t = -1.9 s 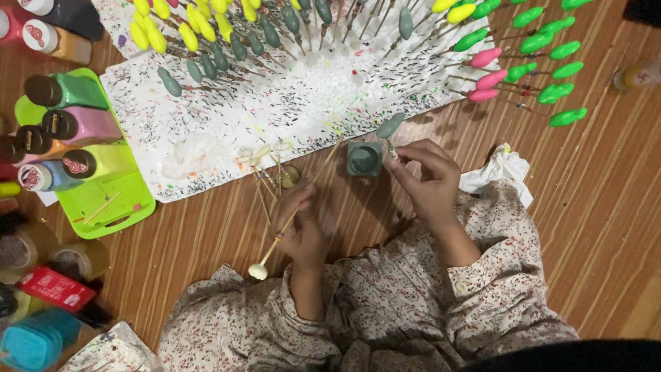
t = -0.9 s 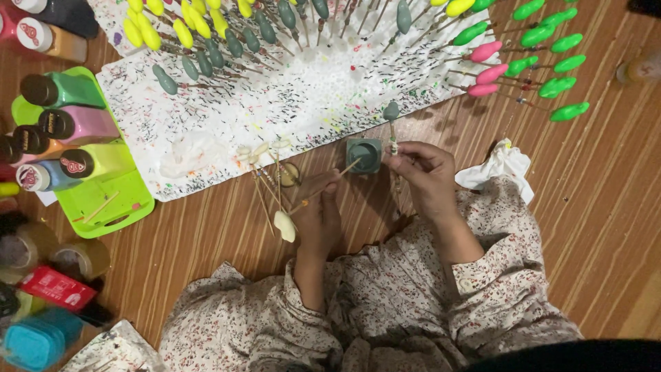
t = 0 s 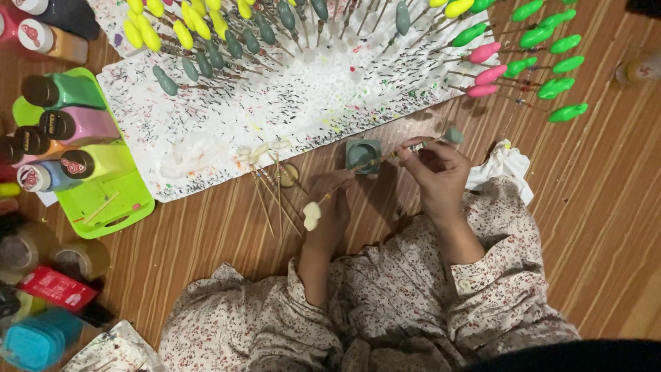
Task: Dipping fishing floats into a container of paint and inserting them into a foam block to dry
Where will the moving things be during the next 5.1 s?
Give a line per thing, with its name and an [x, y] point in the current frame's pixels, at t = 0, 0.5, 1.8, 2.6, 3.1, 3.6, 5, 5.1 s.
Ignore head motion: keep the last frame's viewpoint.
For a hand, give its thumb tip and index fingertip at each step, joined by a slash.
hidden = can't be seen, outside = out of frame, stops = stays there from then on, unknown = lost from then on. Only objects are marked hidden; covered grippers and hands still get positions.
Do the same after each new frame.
grey-painted fishing float: [426, 145] [411, 137] [408, 132] [387, 156] [424, 149] [415, 153] stops
cream-headed fishing float with orange band: [339, 187] [317, 193] [334, 186] [296, 206] [328, 190] [341, 185] [332, 189] [329, 190]
left hand: [344, 181]/[354, 179] [336, 177]/[340, 186] [347, 177]/[355, 175] [288, 208]/[301, 199] [344, 169]/[349, 181] [355, 186]/[350, 161] [351, 175]/[357, 170] [348, 176]/[357, 171]
right hand: [400, 156]/[414, 155] [398, 157]/[410, 150] [407, 148]/[409, 139] [373, 173]/[377, 164] [418, 161]/[421, 153] [409, 165]/[411, 157] stops

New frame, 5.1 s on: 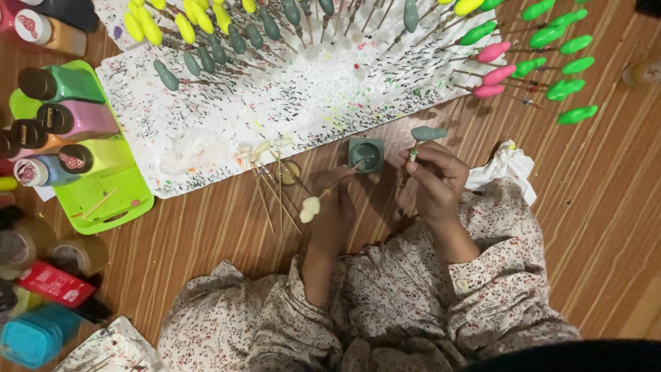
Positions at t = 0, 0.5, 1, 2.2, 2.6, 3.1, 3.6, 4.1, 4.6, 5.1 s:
grey-painted fishing float: [414, 152] [412, 151] [410, 149] [401, 187] stops
cream-headed fishing float with orange band: [329, 190] [335, 218] [325, 226] [305, 214] stops
left hand: [348, 176]/[357, 171] [338, 205]/[349, 200] [337, 200]/[346, 203] [299, 216]/[317, 208] [301, 213]/[318, 206] [300, 215]/[317, 208] [295, 213]/[313, 206] stops
right hand: [411, 165]/[412, 159] [407, 166]/[409, 161] [402, 162]/[407, 158] [392, 186]/[388, 170] [395, 187]/[388, 169] [393, 184]/[389, 169] [393, 180]/[390, 167] [393, 177]/[391, 168] [393, 175]/[392, 166] [390, 171]/[392, 165]

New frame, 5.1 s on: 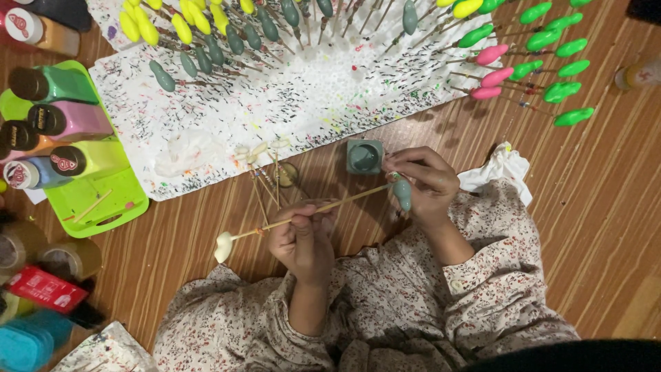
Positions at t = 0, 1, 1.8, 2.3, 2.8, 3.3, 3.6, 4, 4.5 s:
grey-painted fishing float: [401, 189] [412, 182] [408, 186] [408, 187] [410, 178] [424, 122] [419, 121] [433, 93] [426, 77]
cream-headed fishing float with orange band: [302, 215] [298, 212] [299, 225] [299, 226] [290, 218] [278, 194] [276, 198] [274, 194] [270, 195]
left hand: [291, 217]/[309, 210] [285, 218]/[301, 210] [293, 225]/[313, 221] [295, 227]/[314, 222] [282, 223]/[295, 215] [297, 178]/[298, 175] [299, 173]/[304, 165] [298, 173]/[303, 168] [296, 173]/[299, 168]
right hand: [389, 172]/[391, 166] [390, 170]/[392, 168] [398, 177]/[392, 173] [393, 175]/[391, 174] [392, 164]/[389, 166] [409, 119]/[405, 106] [415, 113]/[409, 102] [429, 89]/[426, 74] [425, 78]/[427, 62]

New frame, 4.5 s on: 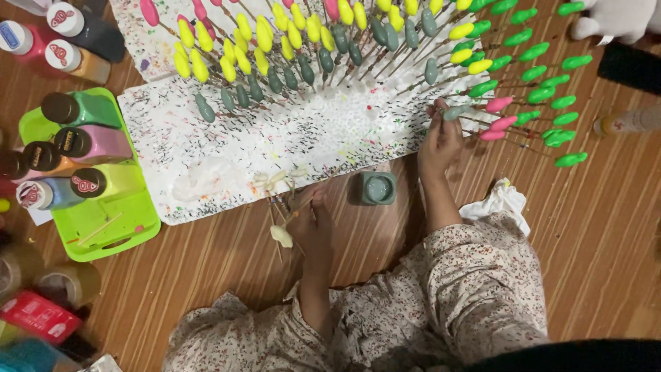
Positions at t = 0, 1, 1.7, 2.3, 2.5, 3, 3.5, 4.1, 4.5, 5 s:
grey-painted fishing float: [448, 113] [443, 100] [446, 94] [448, 96] [442, 92] stops
cream-headed fishing float with orange band: [295, 213] [294, 213] [294, 215] [293, 215] [297, 208] [310, 200] [322, 198] [319, 216] stops
left hand: [322, 193]/[324, 189] [322, 195]/[324, 192] [318, 193]/[322, 188] [320, 192]/[323, 189] [316, 191]/[323, 179] [321, 180]/[325, 177] [324, 185]/[323, 170] [355, 225]/[354, 208] [392, 229]/[393, 209] [397, 225]/[388, 202]
right hand: [439, 114]/[441, 100] [433, 104]/[426, 97] [435, 100]/[428, 100] [434, 110]/[440, 101] [429, 126]/[434, 115] [399, 159]/[395, 152] [392, 198]/[390, 182] [374, 224]/[367, 208] [370, 253]/[361, 234] [374, 266]/[370, 247]

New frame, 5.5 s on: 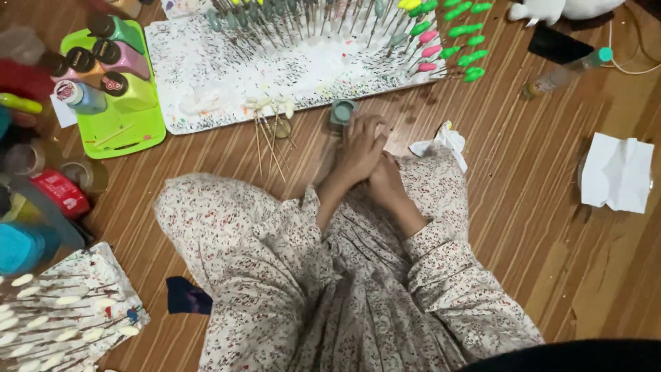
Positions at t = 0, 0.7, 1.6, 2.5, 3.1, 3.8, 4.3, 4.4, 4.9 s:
grey-painted fishing float: [375, 19] [375, 19] [375, 19] [380, 17] [375, 15] [387, 54] [399, 56] [401, 53] [402, 49]
left hand: [386, 137]/[385, 123] [372, 101]/[364, 92] [393, 65]/[386, 60] [376, 47]/[373, 36] [377, 31]/[381, 32] [387, 56]/[394, 50] [394, 69]/[398, 49] [392, 64]/[398, 52] [400, 67]/[396, 56]
right hand: [363, 175]/[359, 161] [388, 124]/[381, 117] [384, 95]/[386, 84] [385, 114]/[384, 104] [389, 101]/[387, 97] [401, 96]/[400, 95] [405, 92]/[405, 94] stops

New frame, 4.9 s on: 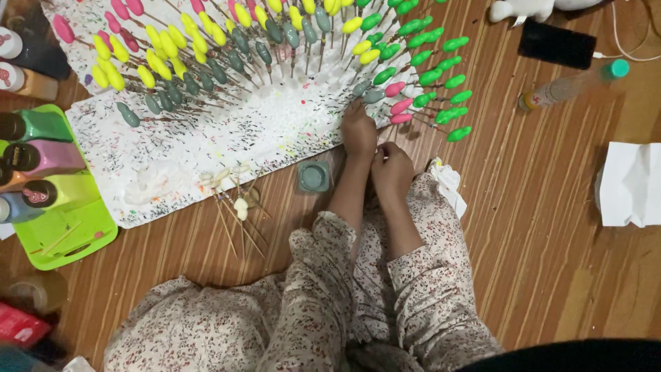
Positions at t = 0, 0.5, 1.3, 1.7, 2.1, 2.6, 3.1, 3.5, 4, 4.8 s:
cream-headed fishing float with orange band: [241, 208] [241, 208] [241, 208] [256, 202] [263, 203] [269, 193] [298, 213] [316, 201] [311, 211] [302, 228]
small jar of grey paint: [314, 177] [314, 177] [314, 177] [314, 177] [325, 179] [326, 178] [322, 182] [325, 181] [337, 183] [320, 184]
left hand: [372, 111]/[365, 100] [375, 116]/[365, 102] [341, 192]/[339, 183] [273, 186]/[264, 178] [278, 173]/[279, 171] [280, 200]/[272, 175] [294, 209]/[294, 214] [308, 191]/[311, 194] [317, 183]/[321, 188] [302, 218]/[298, 210]
right hand: [382, 153]/[380, 151] [381, 157]/[380, 155] [369, 168]/[370, 163] [348, 184]/[347, 174] [336, 195]/[342, 164] [329, 195]/[337, 161] [331, 202]/[336, 170] [336, 202]/[337, 171] [336, 204]/[338, 172] [344, 195]/[341, 172]

